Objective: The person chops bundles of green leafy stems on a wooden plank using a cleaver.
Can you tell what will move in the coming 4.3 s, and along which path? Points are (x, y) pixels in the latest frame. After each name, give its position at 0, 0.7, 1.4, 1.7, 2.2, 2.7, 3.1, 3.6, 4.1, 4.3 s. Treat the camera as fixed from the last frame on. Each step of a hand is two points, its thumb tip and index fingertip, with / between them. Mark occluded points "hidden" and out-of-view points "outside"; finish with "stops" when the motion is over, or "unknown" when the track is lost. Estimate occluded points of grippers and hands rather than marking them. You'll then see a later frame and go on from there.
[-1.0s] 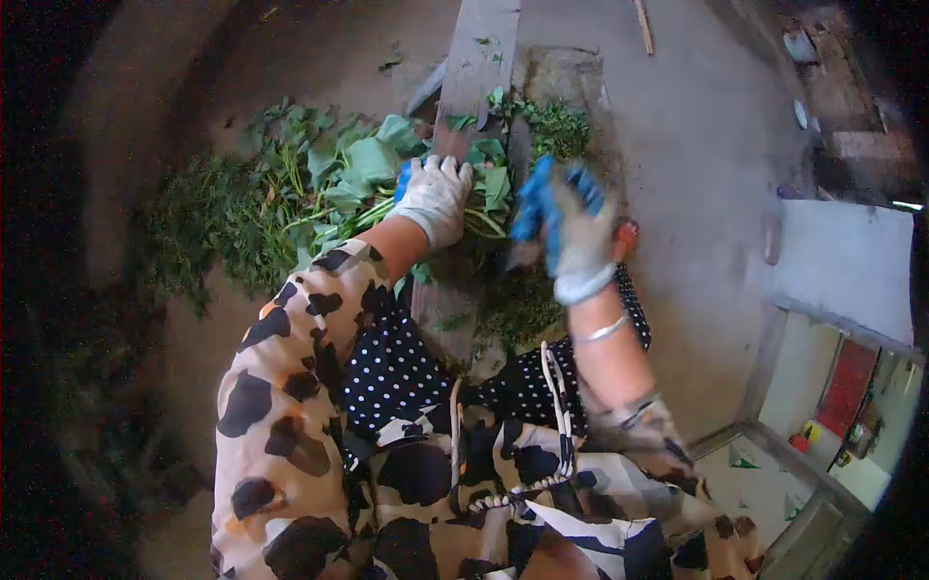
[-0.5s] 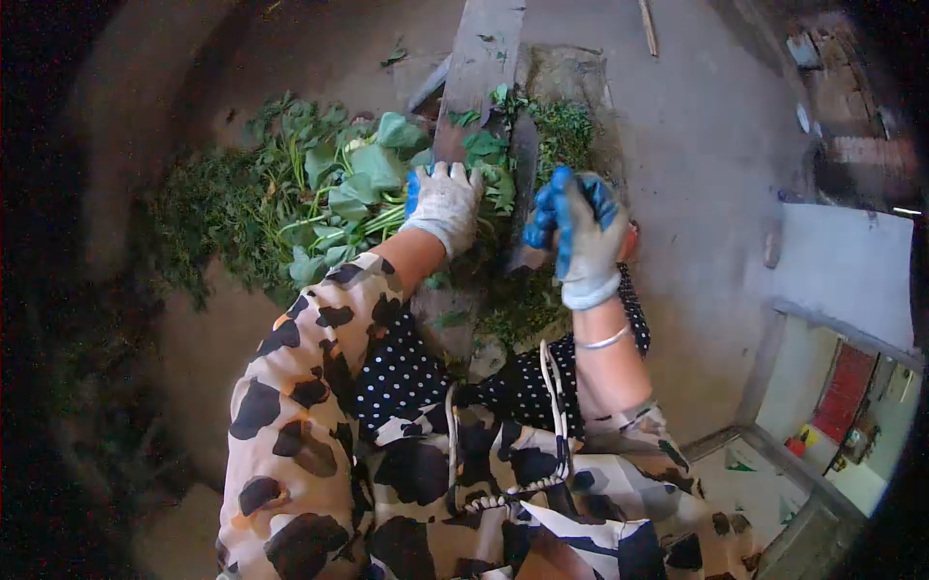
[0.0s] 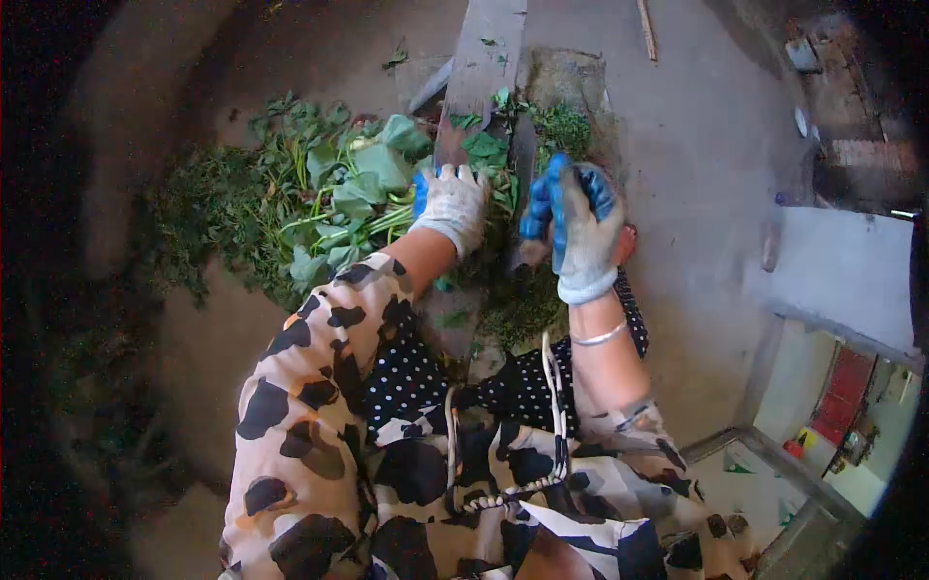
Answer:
cleaver with wooden handle: (523, 186) (551, 161) (552, 162) (557, 177) (563, 168) (563, 166) (528, 188) (529, 183) (533, 194) (560, 162)
left hand: (470, 220)/(474, 178) (472, 217)/(477, 179) (482, 219)/(483, 168) (464, 227)/(474, 151) (460, 216)/(466, 181) (469, 212)/(474, 177) (470, 213)/(474, 177) (478, 212)/(481, 183) (485, 210)/(487, 179) (485, 211)/(489, 174)
right hand: (580, 131)/(562, 153) (584, 24)/(572, 46) (584, 19)/(572, 30) (608, 46)/(594, 55) (602, 54)/(588, 61) (601, 51)/(588, 59) (553, 157)/(552, 158) (551, 171)/(547, 182) (576, 121)/(569, 138) (602, 13)/(593, 29)

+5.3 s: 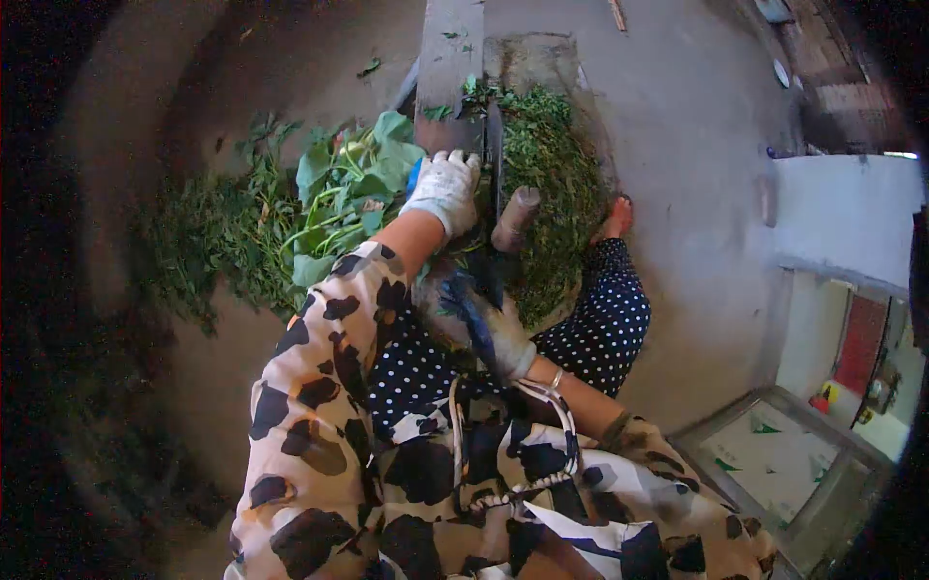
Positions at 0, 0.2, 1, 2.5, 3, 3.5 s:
cleaver with wooden handle: (498, 181) (498, 181) (498, 181) (504, 168) stops
left hand: (466, 206)/(469, 162) (463, 210)/(466, 176) (465, 192)/(464, 162) (447, 194)/(446, 164) (451, 205)/(450, 162) (456, 196)/(455, 166)
right hand: (463, 295)/(461, 278) (450, 280)/(446, 262) (428, 273)/(431, 251) (522, 120)/(524, 110) (537, 137)/(534, 131) (544, 124)/(540, 128)

